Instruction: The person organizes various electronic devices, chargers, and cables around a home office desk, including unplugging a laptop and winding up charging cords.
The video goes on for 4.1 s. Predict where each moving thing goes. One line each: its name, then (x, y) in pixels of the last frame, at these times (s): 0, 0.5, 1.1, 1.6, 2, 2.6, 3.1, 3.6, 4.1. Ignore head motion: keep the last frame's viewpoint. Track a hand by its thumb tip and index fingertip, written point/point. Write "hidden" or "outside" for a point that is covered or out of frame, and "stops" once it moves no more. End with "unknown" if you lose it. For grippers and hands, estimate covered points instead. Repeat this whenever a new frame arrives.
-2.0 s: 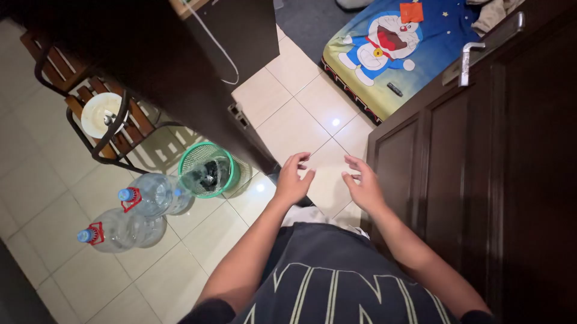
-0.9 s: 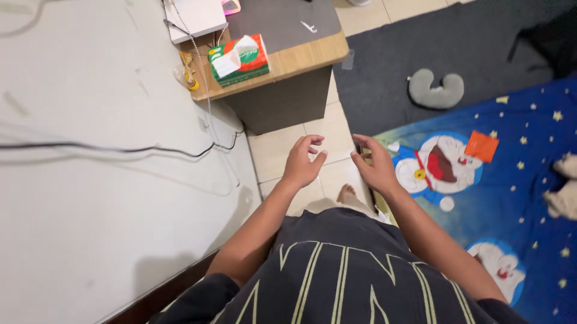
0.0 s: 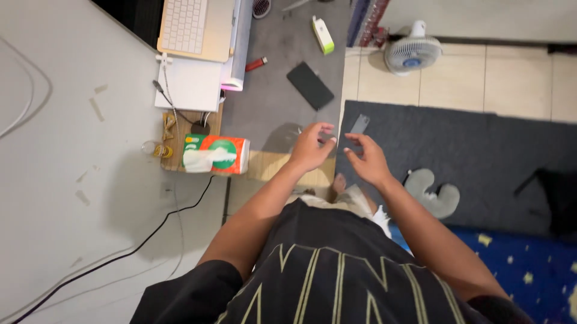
small white and green carton: (323, 35) (323, 21) (314, 66) (233, 246) outside outside outside outside outside
left hand: (334, 140)/(332, 128) (329, 49)/(314, 38) (324, 81)/(310, 87) (249, 235)/(240, 234) outside outside outside outside outside
right hand: (346, 150)/(347, 136) (335, 52)/(334, 36) (332, 86)/(323, 75) (261, 239)/(238, 227) outside outside outside outside outside

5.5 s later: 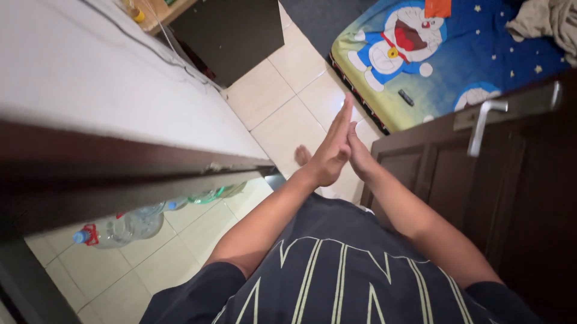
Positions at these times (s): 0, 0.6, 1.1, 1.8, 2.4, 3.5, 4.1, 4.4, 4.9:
left hand: (339, 147)/(342, 99) outside outside outside outside outside outside outside outside
right hand: (352, 126)/(342, 111) outside outside outside outside outside outside outside outside

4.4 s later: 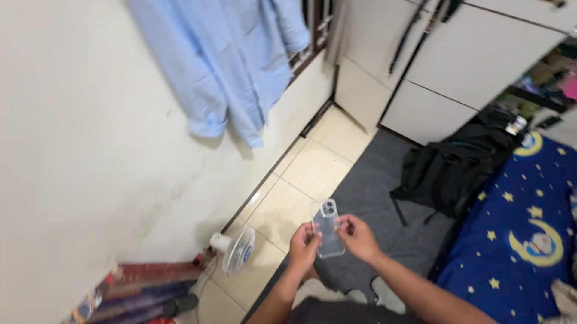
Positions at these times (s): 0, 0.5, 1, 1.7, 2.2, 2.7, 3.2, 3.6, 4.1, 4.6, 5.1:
clear phone case: (327, 229) (367, 131) (396, 39) (366, 71) (356, 48) (387, 28) (415, 29) (428, 45) (436, 45) (443, 42) (492, 36)
plain white wardrobe door: (374, 59) (374, 59) (374, 59) outside outside outside stops
white wardrobe door with mirror: (469, 72) (469, 72) (469, 72) (469, 72) (469, 72) (469, 72) (509, 27) (547, 36) (552, 43) outside outside
left hand: (319, 232)/(317, 225) (359, 132)/(359, 127) (389, 40)/(389, 35) (363, 61)/(363, 60) (350, 51)/(348, 48) (382, 26)/(381, 24) (410, 28)/(411, 24) (422, 42)/(424, 40) (430, 41)/(433, 39) (435, 40)/(438, 37) (434, 30)/(437, 28)
right hand: (335, 228)/(335, 221) (386, 125)/(379, 127) outside outside outside outside (455, 3)/outside (498, 55)/(522, 51) (558, 102)/(574, 101) (442, 45)/(442, 43) (483, 43)/(484, 42)

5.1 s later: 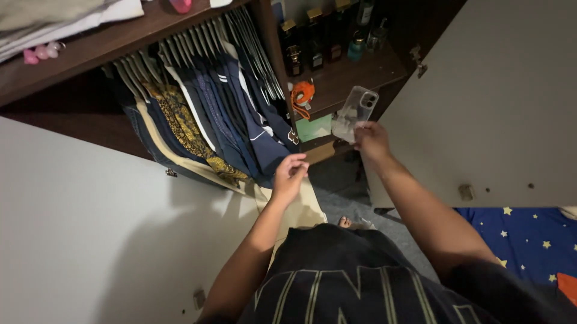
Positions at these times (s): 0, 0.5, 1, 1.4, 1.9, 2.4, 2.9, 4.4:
clear phone case: (355, 114) (361, 85) outside outside outside outside hidden (367, 84)
left hand: (307, 166)/(305, 157) (291, 151)/(289, 141) outside outside (294, 23)/outside (281, 43)/outside (290, 42)/outside (334, 110)/(327, 71)
right hand: (357, 130)/(355, 127) (361, 96)/(360, 97) outside outside outside outside outside (401, 74)/(396, 74)

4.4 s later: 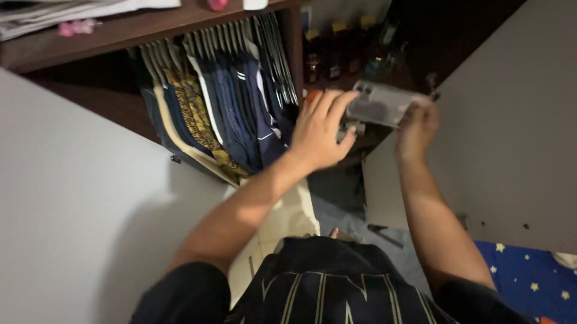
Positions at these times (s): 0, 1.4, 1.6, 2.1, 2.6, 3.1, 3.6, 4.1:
clear phone case: (386, 105) (366, 105) (366, 105) (366, 105) hidden hidden hidden hidden
left hand: (351, 126)/(351, 88) (368, 143)/(361, 118) (378, 246)/(387, 240) outside outside outside outside outside
right hand: (421, 101)/(416, 100) (373, 216)/(378, 204) (391, 273)/(398, 264) outside outside outside outside outside

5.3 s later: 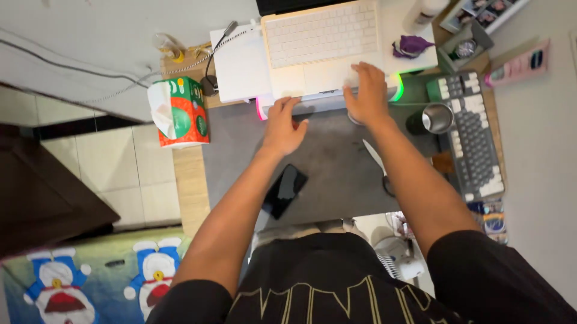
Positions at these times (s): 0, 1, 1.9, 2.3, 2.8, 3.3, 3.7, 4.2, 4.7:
striped charging cable with white plug: (203, 59) (203, 59) (223, 50) (224, 50) (218, 54) (220, 66) (192, 84) (54, 150) outside
left hand: (303, 123)/(297, 101) (263, 26)/(272, 33) (259, 25)/(271, 31) (258, 26)/(269, 33) (252, 33)/(259, 40) (247, 55)/(246, 60) (180, 105)/(177, 104) outside/(4, 171) outside
right hand: (346, 88)/(354, 67) (387, 16)/(378, 28) (387, 16)/(377, 29) (387, 15)/(376, 29) (388, 19)/(385, 28) (269, 62)/(269, 51) (201, 82)/(201, 81) (6, 164)/(7, 158) outside

